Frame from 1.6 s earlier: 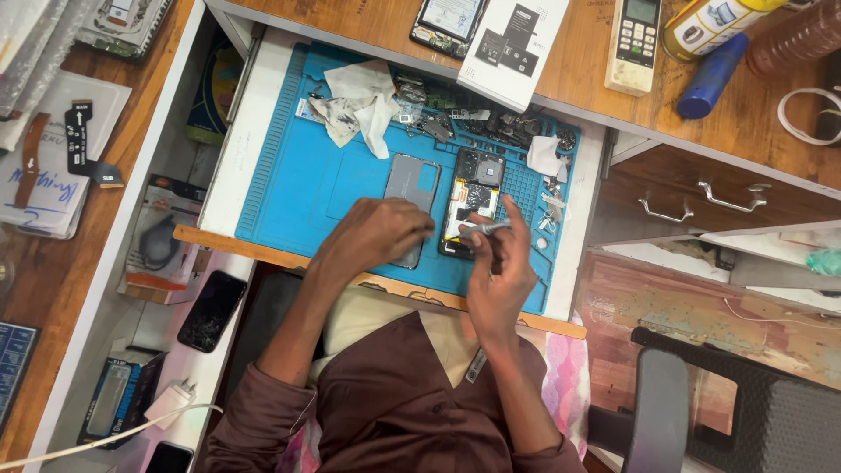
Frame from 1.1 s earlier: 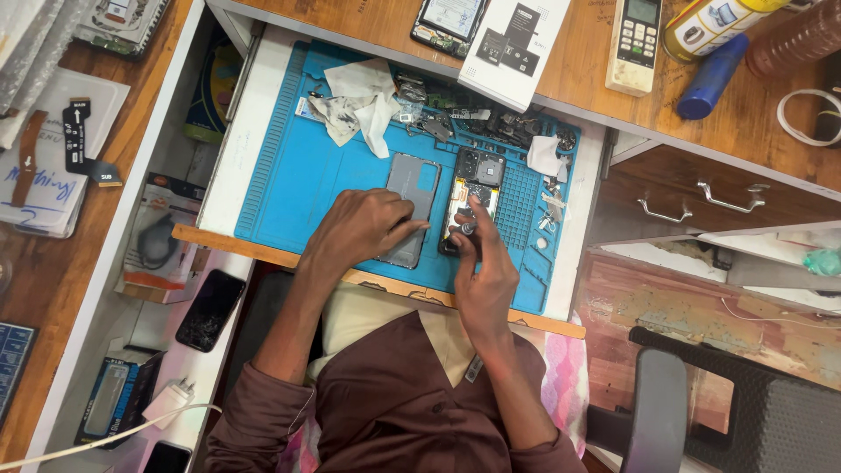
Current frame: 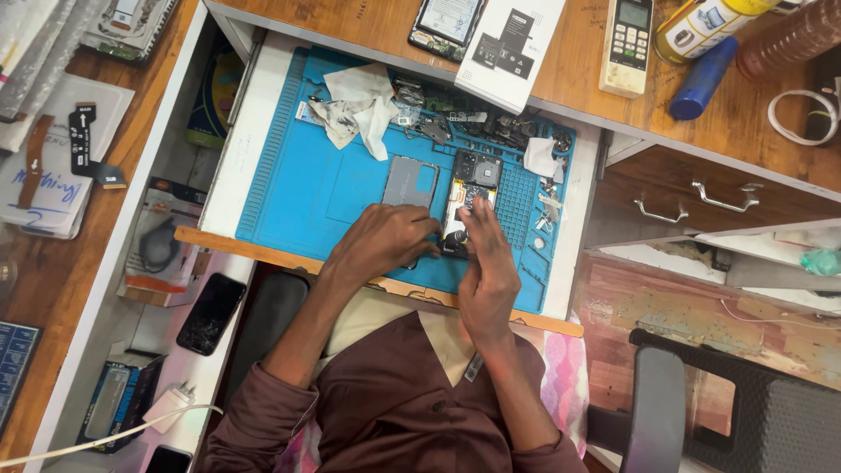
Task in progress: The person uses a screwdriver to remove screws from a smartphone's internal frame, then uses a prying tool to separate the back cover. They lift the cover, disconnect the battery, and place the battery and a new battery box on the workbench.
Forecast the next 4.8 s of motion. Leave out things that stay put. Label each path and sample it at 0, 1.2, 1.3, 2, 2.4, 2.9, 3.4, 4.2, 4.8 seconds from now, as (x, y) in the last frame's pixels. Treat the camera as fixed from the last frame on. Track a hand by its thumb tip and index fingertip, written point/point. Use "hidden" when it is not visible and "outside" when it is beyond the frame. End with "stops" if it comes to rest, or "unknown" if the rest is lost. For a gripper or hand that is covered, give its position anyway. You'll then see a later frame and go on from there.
black smartphone with open back: (470, 202) (470, 202) (470, 202) (483, 218) (478, 231) (427, 208) (416, 209) (415, 214) (392, 198)
silver precision screwdriver: (461, 226) (512, 228) (504, 235) stops
small thin metal prying tool: hidden hidden hidden hidden hidden hidden (554, 219) (587, 211) (431, 255)
left hand: (437, 256)/(432, 233) (421, 219)/(395, 212) (442, 240)/(430, 213) (453, 279)/(458, 164) (416, 188)/(445, 204) (405, 179)/(442, 188) (402, 178)/(439, 184) (424, 199)/(425, 180) (409, 193)/(392, 158)
right hand: (484, 260)/(466, 210) (507, 218)/(526, 192) (514, 196)/(530, 173) (480, 195)/(514, 174) (486, 268)/(480, 262) (566, 222)/(573, 213) (553, 223)/(564, 220) (576, 218)/(585, 209) (443, 264)/(437, 246)

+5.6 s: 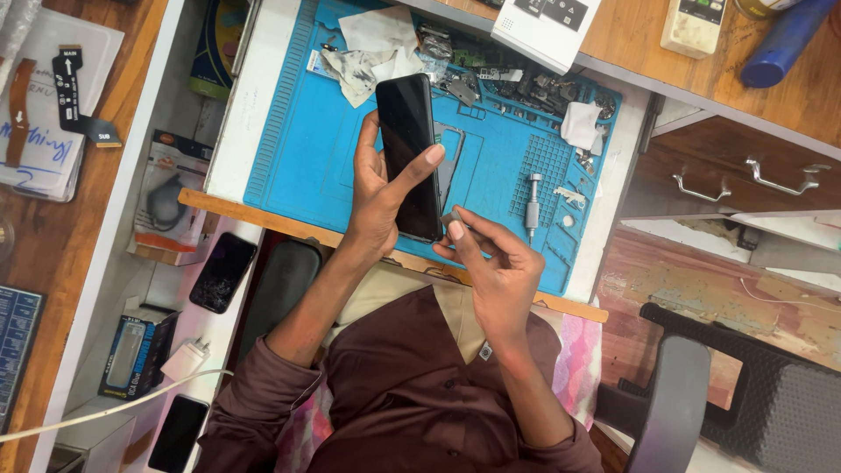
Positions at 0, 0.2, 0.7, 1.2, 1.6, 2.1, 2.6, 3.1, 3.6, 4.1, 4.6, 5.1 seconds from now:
black smartphone with open back: (410, 158) (409, 156) (406, 154) (397, 152) (379, 144) (381, 145) (389, 152) (385, 153) (383, 151) (382, 155) (375, 147) (394, 148)
small thin metal prying tool: (448, 221) (450, 219) (455, 215) (493, 196) (440, 209) (443, 209) (451, 211) (430, 202) (415, 201) (424, 200) (449, 185) (440, 212)
left hand: (437, 155)/(407, 102) (435, 152)/(408, 107) (443, 155)/(392, 110) (436, 149)/(376, 109) (417, 138)/(360, 99) (422, 137)/(361, 105) (427, 143)/(382, 113) (424, 146)/(382, 111) (419, 149)/(377, 111) (420, 156)/(380, 113) (402, 132)/(370, 103) (409, 134)/(389, 105)
right hand: (457, 228)/(456, 207) (457, 227)/(459, 208) (457, 223)/(463, 207) (491, 202)/(498, 189) (432, 206)/(427, 198) (430, 200)/(427, 196) (433, 208)/(434, 207) (424, 208)/(424, 194) (421, 208)/(414, 191) (430, 206)/(421, 191) (457, 190)/(446, 176) (452, 210)/(444, 199)

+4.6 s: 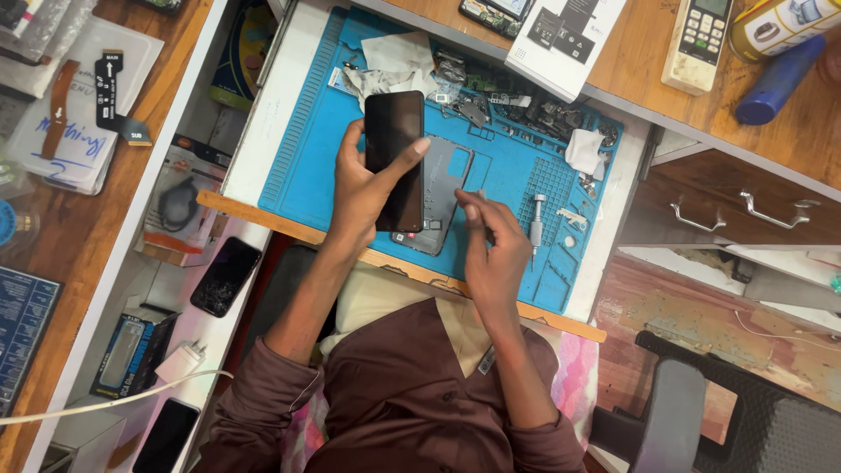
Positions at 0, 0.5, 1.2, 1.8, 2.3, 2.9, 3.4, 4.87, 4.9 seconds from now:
black smartphone with open back: (396, 162) (414, 164) (410, 162) (419, 165) (422, 177) (435, 189) (435, 187) (443, 192) (443, 192)
small thin metal prying tool: (464, 201) (455, 226) (456, 217) (459, 216) (478, 239) (472, 204) (476, 195) (496, 154) (496, 154)
left hand: (422, 148)/(392, 121) (431, 151)/(411, 123) (437, 157)/(398, 122) (444, 159)/(409, 122) (439, 161)/(409, 142) (452, 169)/(429, 148) (458, 171)/(428, 148) (469, 183)/(448, 148) (469, 183)/(448, 146)
right hand: (471, 206)/(461, 193) (467, 225)/(460, 214) (456, 226)/(463, 221) (463, 222)/(464, 214) (481, 238)/(492, 239) (479, 212)/(486, 201) (475, 205)/(484, 203) (501, 160)/(504, 159) (500, 160)/(503, 159)

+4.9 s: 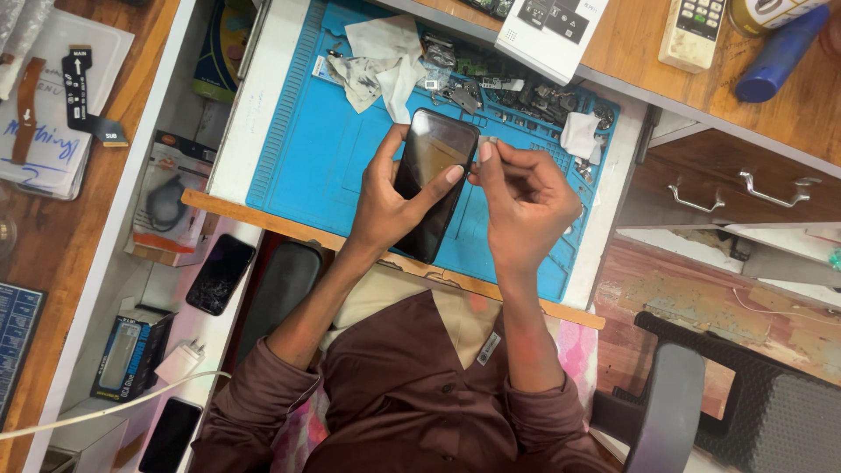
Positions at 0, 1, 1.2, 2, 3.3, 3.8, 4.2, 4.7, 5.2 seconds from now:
black smartphone with open back: (431, 183) (432, 179) (436, 186) (437, 188) (440, 204) (474, 139) (413, 167) (389, 162) (382, 163)
small thin metal prying tool: (485, 142) (482, 156) (490, 169) (473, 168) hidden hidden hidden (438, 221) (447, 211)
left hand: (457, 173)/(435, 134) (458, 197)/(429, 139) (461, 212)/(432, 148) (452, 211)/(433, 153) (453, 232)/(449, 163) (416, 143)/(418, 139) (401, 140)/(410, 144) (400, 141)/(385, 134) (397, 147)/(370, 125)
right hand: (489, 148)/(492, 147) (484, 165)/(489, 161) (499, 164)/(499, 160) (475, 174)/(483, 170) (458, 199)/(469, 205) (524, 164)/(515, 179) (440, 204)/(446, 205) (448, 219)/(444, 207) (451, 221)/(457, 205)

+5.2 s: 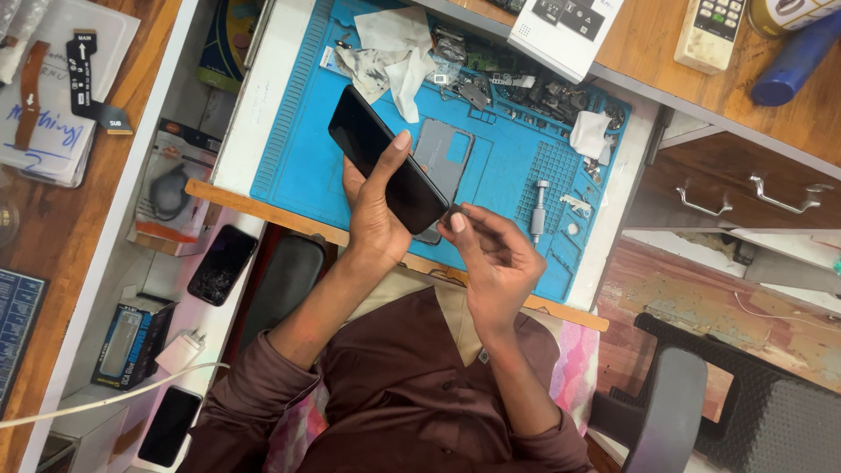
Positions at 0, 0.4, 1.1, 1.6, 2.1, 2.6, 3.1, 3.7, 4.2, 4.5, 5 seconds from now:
black smartphone with open back: (389, 160) (388, 159) (381, 166) (377, 164) (377, 166) (379, 160) (371, 151) (376, 154) (378, 156) stops
small thin metal prying tool: (453, 210) (453, 214) (459, 220) (461, 218) (451, 203) (452, 205) (463, 205) (448, 203) (444, 203) (448, 198) (447, 194)
left hand: (406, 144)/(378, 121) (406, 143)/(378, 126) (414, 160)/(352, 117) (419, 163)/(347, 120) (428, 164)/(375, 146) (427, 157)/(370, 128) (415, 144)/(337, 99) (420, 153)/(358, 111) (432, 152)/(378, 132) (438, 155)/(386, 128) (434, 152)/(388, 129)
right hand: (457, 221)/(464, 204) (456, 225)/(463, 210) (457, 231)/(464, 229) (461, 228)/(467, 224) (457, 212)/(461, 214) (458, 211)/(457, 201) (465, 213)/(473, 195) (452, 213)/(457, 200) (445, 209)/(448, 196) (452, 207)/(453, 190) (450, 205)/(453, 186)

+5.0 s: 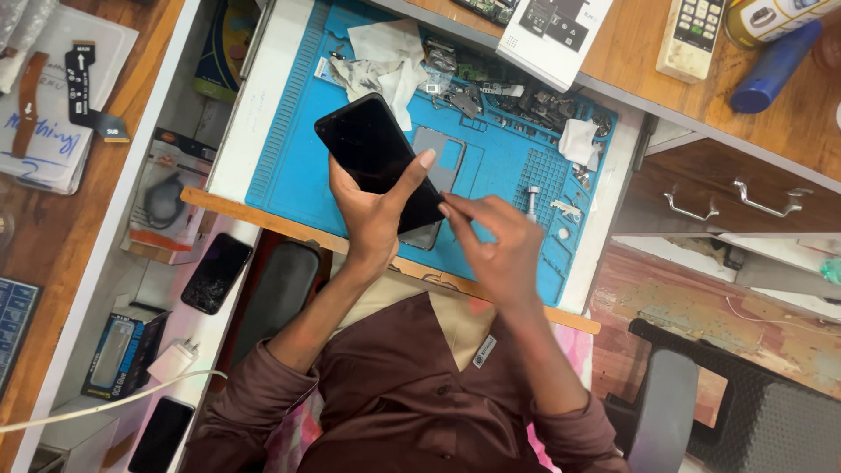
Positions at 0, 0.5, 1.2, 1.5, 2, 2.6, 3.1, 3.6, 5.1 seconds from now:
black smartphone with open back: (380, 163) (369, 162) (367, 175) (365, 178) (404, 198) (380, 191) (368, 189) (366, 189) (359, 197)
small thin metal prying tool: (442, 200) (462, 212) (449, 217) (452, 217) (472, 217) (439, 230) (435, 234) (440, 231) (432, 262)
left hand: (428, 160)/(384, 137) (398, 148)/(354, 115) (392, 162)/(337, 130) (402, 172)/(340, 138) (433, 193)/(355, 157) (370, 159)/(386, 182) (366, 164)/(368, 181) (371, 167)/(368, 186) (367, 185)/(364, 174)
right hand: (444, 210)/(447, 193) (471, 222)/(476, 207) (447, 226)/(453, 223) (452, 227)/(459, 226) (484, 231)/(482, 210) (444, 244)/(453, 233) (436, 243)/(448, 245) (434, 237)/(444, 243) (436, 274)/(449, 272)

